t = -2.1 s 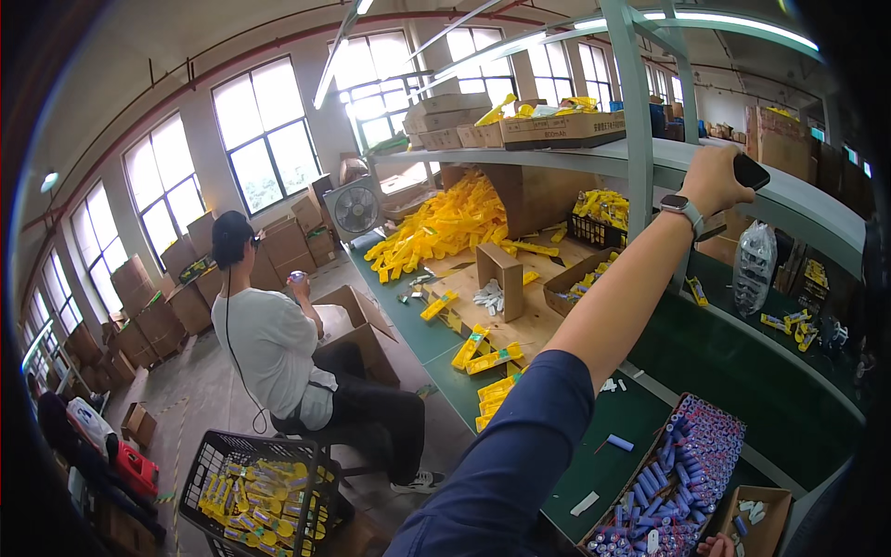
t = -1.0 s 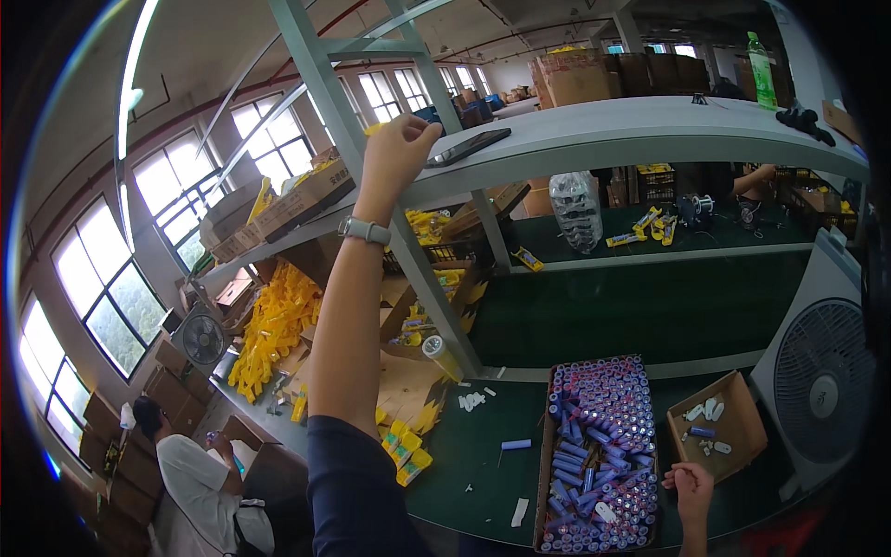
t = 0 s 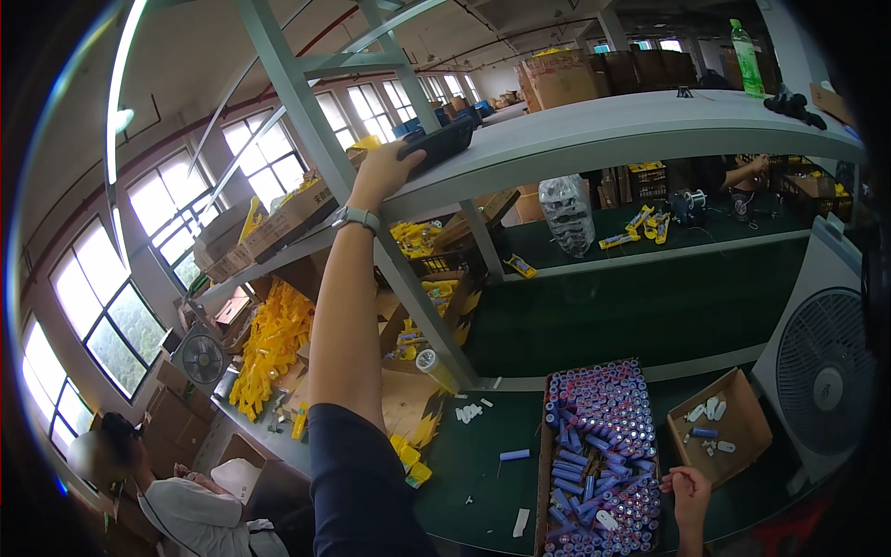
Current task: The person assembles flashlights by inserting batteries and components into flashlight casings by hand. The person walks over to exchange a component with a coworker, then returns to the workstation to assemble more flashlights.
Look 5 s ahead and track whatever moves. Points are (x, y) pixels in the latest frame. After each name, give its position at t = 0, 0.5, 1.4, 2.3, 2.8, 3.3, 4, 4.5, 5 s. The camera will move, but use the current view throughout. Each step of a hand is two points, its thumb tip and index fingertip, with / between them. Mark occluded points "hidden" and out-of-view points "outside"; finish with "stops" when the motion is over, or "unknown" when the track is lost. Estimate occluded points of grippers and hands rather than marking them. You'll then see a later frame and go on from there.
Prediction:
black smartphone: (439, 143) (458, 153) hidden hidden hidden hidden hidden hidden hidden
yellow flashlight casing: (418, 475) (418, 475) (418, 475) (415, 485) (423, 503) (471, 518) (471, 508) (472, 517) (490, 523)
left hand: (421, 156)/(411, 153) (450, 166)/(425, 162) (404, 424)/(399, 412) (418, 503)/(397, 491) (435, 522)/(416, 516) (492, 549)/(470, 520) (471, 533)/(469, 509) (468, 534)/(473, 513) (488, 545)/(491, 526)
right hand: (678, 474)/(673, 471) (679, 474)/(674, 472) (684, 480)/(679, 475) (590, 549)/(585, 544) outside (481, 542)/(485, 535) (483, 543)/(484, 535) (485, 543)/(487, 536) (496, 542)/(505, 531)

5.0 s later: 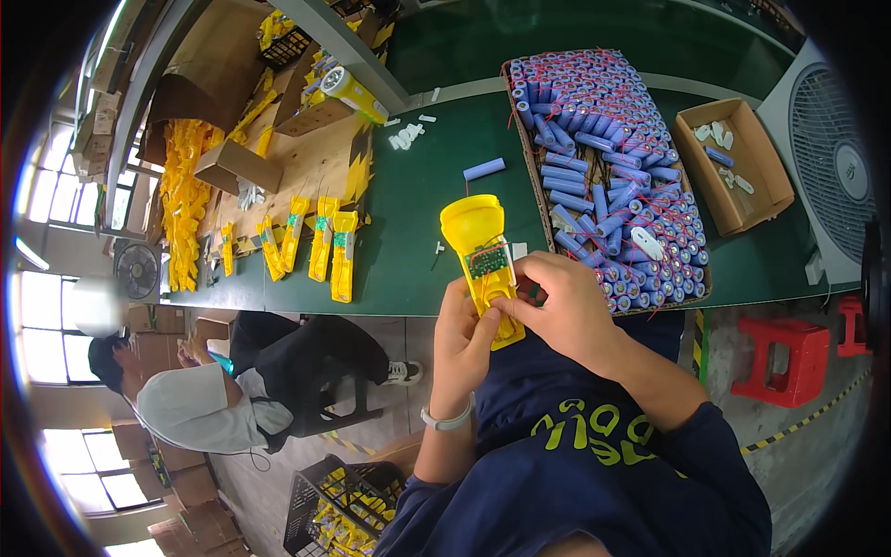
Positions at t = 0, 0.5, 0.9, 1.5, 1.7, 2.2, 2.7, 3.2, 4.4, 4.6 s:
yellow flashlight casing: (486, 267) (500, 272) (502, 267) (439, 275) (426, 279) (430, 278) (454, 248) (543, 194) (556, 218) (578, 249)
purple battery with red wire: hidden hidden hidden hidden hidden hidden (542, 85) (579, 220) (660, 207) (663, 200)
left hand: (492, 308)/(486, 275) (504, 300)/(511, 280) (505, 293)/(515, 281) (446, 293)/(449, 284) (430, 296)/(434, 288) (431, 297)/(434, 289) (455, 270)/(455, 259) (545, 227)/(537, 211) (532, 253)/(529, 226) (543, 274)/(549, 233)
right hand: (503, 300)/(511, 277) (553, 310)/(558, 284) (651, 206)/(645, 199) (630, 165)/(624, 156) (583, 170)/(579, 163) (559, 114)/(557, 110) (569, 100)/(562, 85) (589, 248)/(592, 224) (662, 190)/(646, 171) (668, 179)/(650, 174)

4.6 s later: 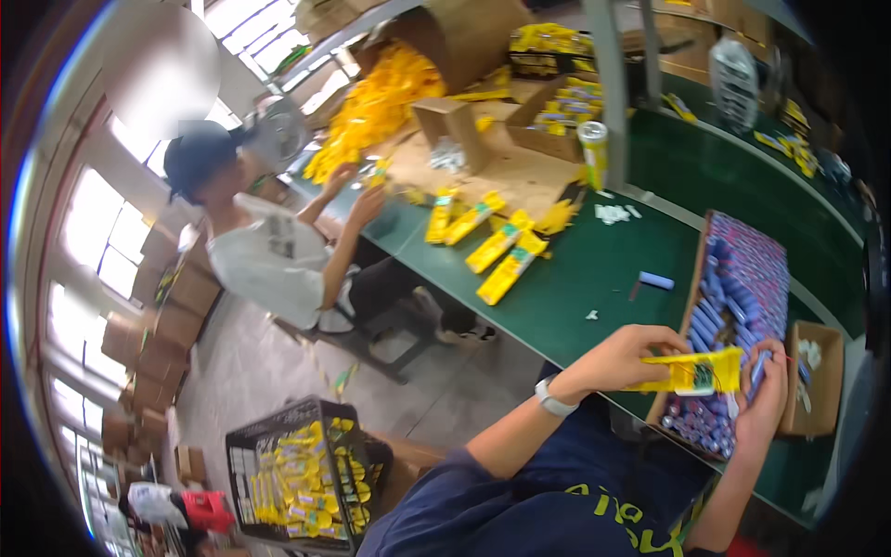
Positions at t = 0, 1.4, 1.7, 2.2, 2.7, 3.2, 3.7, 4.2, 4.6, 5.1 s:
yellow flashlight casing: (693, 372) (688, 324) (690, 323) (686, 317) (683, 325) (696, 350) (689, 339) (684, 339) (686, 355) (687, 374)
purple battery with red wire: (759, 370) (713, 346) (713, 354) (685, 377) (719, 374) (730, 362) (719, 354) (701, 339) (689, 359) (681, 378)
left hand: (667, 374)/(685, 349) (672, 363)/(682, 327) (679, 352)/(682, 318) (679, 338)/(688, 331) (682, 345)/(688, 335) (693, 383)/(701, 358) (688, 371)/(694, 348) (683, 374)/(687, 348) (674, 394)/(678, 366) (673, 371)/(677, 357)
right hand: (770, 358)/(761, 348) (700, 335)/(706, 329) (702, 343)/(712, 333) (678, 365)/(693, 351) (710, 381)/(722, 341) (731, 366)/(744, 349) (709, 378)/(725, 363) (691, 371)/(709, 362) (686, 382)/(687, 356) (682, 407)/(707, 371)

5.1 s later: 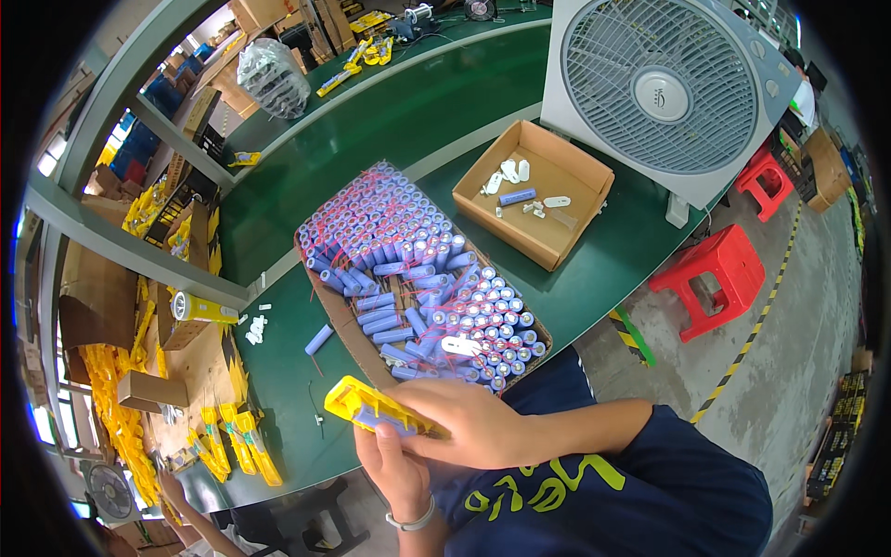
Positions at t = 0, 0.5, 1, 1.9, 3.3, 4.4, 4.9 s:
yellow flashlight casing: (383, 412) (331, 428) (338, 419) (340, 422) (327, 421) (356, 394) (358, 388)
purple battery with red wire: (383, 422) (315, 424) (325, 413) (326, 419) (314, 413) (339, 383) (344, 376)
left hand: (371, 426)/(373, 398) (299, 420)/(318, 409) (314, 411)/(331, 404) (318, 414)/(330, 405) (313, 415)/(321, 403) (352, 393)/(322, 378) (357, 385)/(327, 376)
right hand: (406, 443)/(389, 395) (566, 245)/(563, 235) (606, 249)/(607, 236) (599, 249)/(598, 242) (593, 251)/(593, 244) (609, 232)/(606, 228) (608, 223)/(606, 218)

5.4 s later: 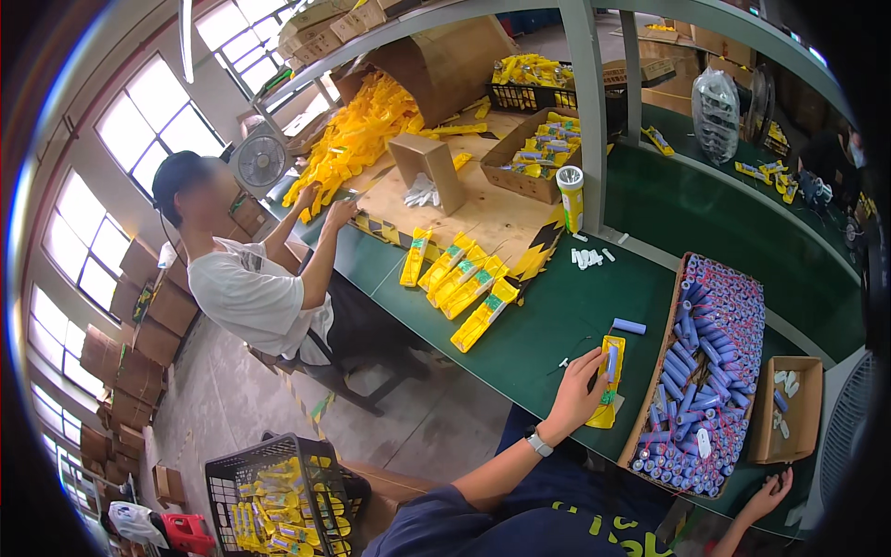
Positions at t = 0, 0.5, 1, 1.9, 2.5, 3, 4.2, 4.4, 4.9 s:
left hand: (608, 376)/(606, 353) (584, 364)/(588, 353) (604, 367)/(610, 357) unknown
right hand: (779, 478)/(790, 469) (740, 452)/(756, 447) (743, 459)/(751, 465) (735, 463)/(742, 458) (742, 544)/(742, 532) (752, 540)/(749, 534) outside (730, 546)/(716, 554) (770, 499)/(751, 508)

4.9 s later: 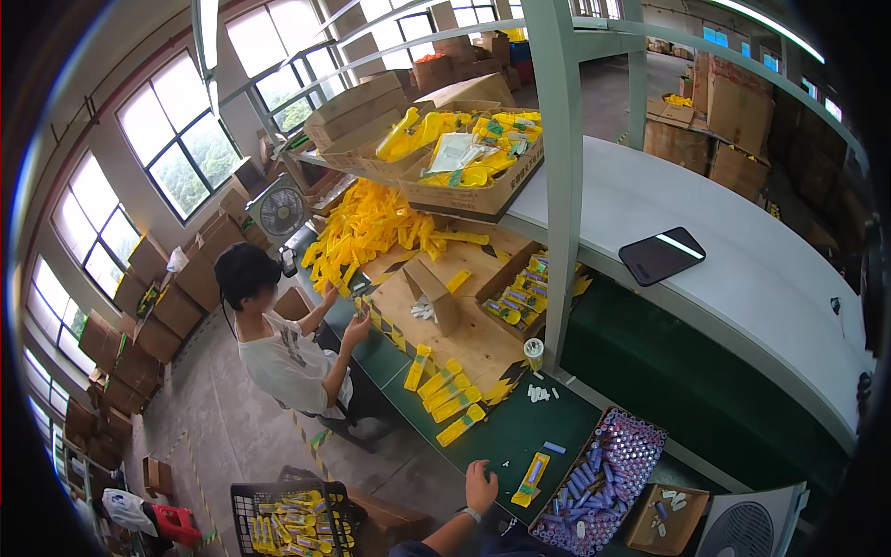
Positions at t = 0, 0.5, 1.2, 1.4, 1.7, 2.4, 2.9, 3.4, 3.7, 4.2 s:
small cardboard box with white parts: (667, 519) (667, 519) (668, 512) (675, 513) (673, 520) (657, 529) (652, 531) (667, 519) (618, 508) (545, 526)
left hand: (494, 474)/(489, 463) (480, 521)/(471, 508) (463, 529)/(463, 529) (454, 506)/(455, 506) (454, 510)/(455, 510) (452, 526)/(453, 526) (457, 524)/(459, 523) (462, 539)/(462, 536) (491, 512)/(495, 503) (512, 515)/(515, 494)
right hand: outside outside (671, 535)/(663, 539) (669, 541)/(667, 543) (669, 550)/(669, 550) (651, 556)/(652, 555) outside/(642, 550) (661, 547)/(657, 543) (631, 539)/(636, 528) (582, 531)/(596, 517)

